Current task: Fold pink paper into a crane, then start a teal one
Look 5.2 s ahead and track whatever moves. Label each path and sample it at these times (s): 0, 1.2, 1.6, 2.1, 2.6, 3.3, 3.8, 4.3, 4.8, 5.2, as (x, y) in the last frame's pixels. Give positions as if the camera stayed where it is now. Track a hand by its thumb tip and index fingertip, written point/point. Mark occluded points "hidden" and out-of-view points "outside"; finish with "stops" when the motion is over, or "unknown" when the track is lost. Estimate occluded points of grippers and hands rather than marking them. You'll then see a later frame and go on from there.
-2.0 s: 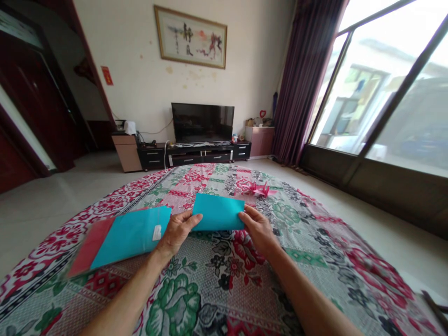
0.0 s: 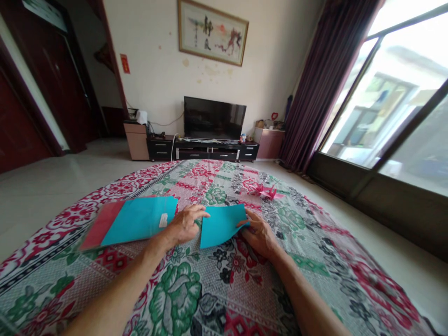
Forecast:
teal square paper sheet: (223, 225) (226, 219) (226, 221) (226, 220) (226, 224) (226, 223) (225, 221) (226, 215) (221, 209) (224, 213)
left hand: (193, 224)/(211, 217) (208, 218)/(210, 203) (210, 223)/(214, 215) (210, 220)/(215, 217) (211, 222)/(216, 221) (211, 222)/(214, 223) (209, 220)/(212, 209) (210, 209)/(208, 214) (205, 205)/(207, 204) (210, 218)/(217, 204)
right hand: (244, 229)/(235, 227) (245, 222)/(245, 218) (245, 223)/(245, 210) (244, 224)/(240, 221) (247, 227)/(240, 224) (246, 220)/(245, 217) (245, 218)/(243, 211) (245, 212)/(246, 203) (243, 213)/(242, 208) (240, 221)/(235, 219)

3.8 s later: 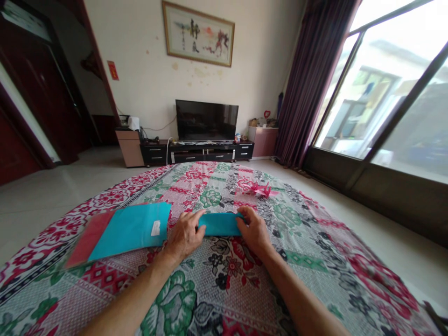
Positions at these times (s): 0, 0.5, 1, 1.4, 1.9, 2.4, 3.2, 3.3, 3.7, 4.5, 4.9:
teal square paper sheet: (220, 224) (219, 218) (214, 212) (218, 216) (214, 222) (218, 224) (217, 229) stops
left hand: (204, 224)/(206, 212) (202, 212)/(202, 218) (198, 210)/(200, 207) (204, 222)/(209, 207) (199, 233)/(208, 234) (206, 225)/(200, 234) (208, 230)/(211, 228) (207, 229)/(211, 229) (207, 230)/(211, 230) (206, 230)/(211, 230) (205, 228)/(210, 215)
right hand: (239, 219)/(237, 212) (239, 213)/(240, 204) (236, 215)/(235, 209) (234, 223)/(229, 221) (226, 237)/(220, 235) (230, 225)/(230, 231) (232, 224)/(228, 217) (233, 225)/(228, 220) (230, 224)/(229, 221) (220, 222)/(221, 218) (221, 218)/(218, 214)

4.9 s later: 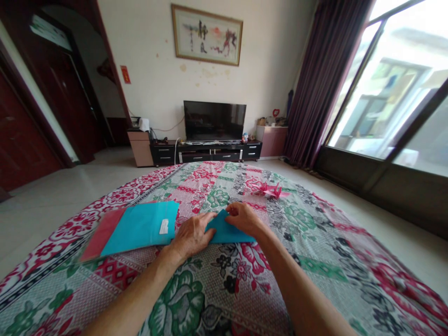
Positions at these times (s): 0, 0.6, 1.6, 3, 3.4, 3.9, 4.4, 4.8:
teal square paper sheet: (225, 231) (218, 234) (201, 219) (202, 210) (202, 209) (202, 210) (203, 211) (203, 214)
left hand: (213, 228)/(218, 215) (215, 218)/(205, 227) (200, 202)/(199, 206) (196, 198)/(194, 199) (195, 197)/(193, 200) (195, 198)/(193, 201) (196, 197)/(194, 200) (198, 200)/(197, 203)
right hand: (229, 218)/(226, 214) (218, 220)/(218, 216) (221, 222)/(219, 219) (236, 199)/(233, 199) (236, 199)/(231, 198) (237, 199)/(231, 199) (237, 199)/(232, 200) (235, 201)/(232, 203)

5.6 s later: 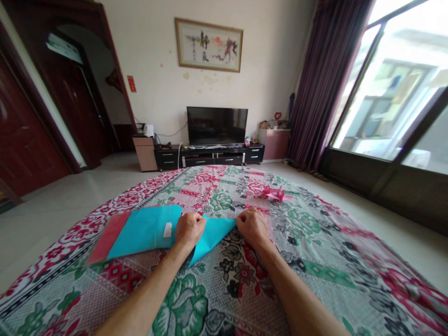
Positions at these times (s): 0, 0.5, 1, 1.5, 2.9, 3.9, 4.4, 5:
teal square paper sheet: (211, 235) (211, 235) (212, 235) (211, 234) (231, 209) (227, 207) stops
left hand: (203, 218)/(204, 226) (202, 219)/(203, 226) (202, 219)/(204, 226) (206, 216)/(207, 224) (203, 205)/(202, 206) (199, 200)/(195, 187) stops
right hand: (241, 218)/(238, 220) (240, 217)/(238, 222) (242, 218)/(238, 220) (242, 211)/(233, 204) (238, 199)/(236, 197) stops

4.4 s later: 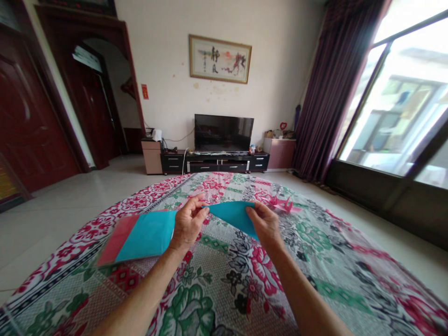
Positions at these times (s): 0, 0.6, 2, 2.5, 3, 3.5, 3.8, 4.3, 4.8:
teal square paper sheet: (237, 216) (236, 216) (244, 240) (241, 240) (241, 240) stops
left hand: (208, 208)/(205, 195) (207, 208)/(205, 196) (210, 234)/(220, 235) (212, 238)/(220, 239) (211, 239)/(219, 240) (210, 238)/(219, 238) (210, 239)/(219, 239) (210, 239)/(218, 238) (211, 239)/(215, 244)
right hand: (247, 208)/(245, 206) (248, 208)/(246, 206) (249, 230)/(247, 233) (249, 229)/(245, 231) (248, 230)/(248, 222) (247, 230)/(245, 229) (247, 230)/(248, 230) (246, 231)/(244, 230) (245, 231)/(244, 234)

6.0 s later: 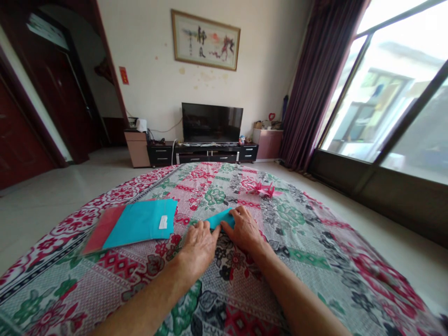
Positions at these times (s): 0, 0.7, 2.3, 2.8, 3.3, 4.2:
teal square paper sheet: (222, 221) (222, 222) (232, 223) stops
left hand: (208, 238)/(216, 229) (192, 228)/(195, 234) (218, 225)/(223, 221) unknown
right hand: (223, 221)/(228, 215) (223, 222)/(228, 215) (245, 230)/(248, 219) (260, 233)/(260, 219) (265, 229)/(260, 226) (261, 224)/(251, 221)

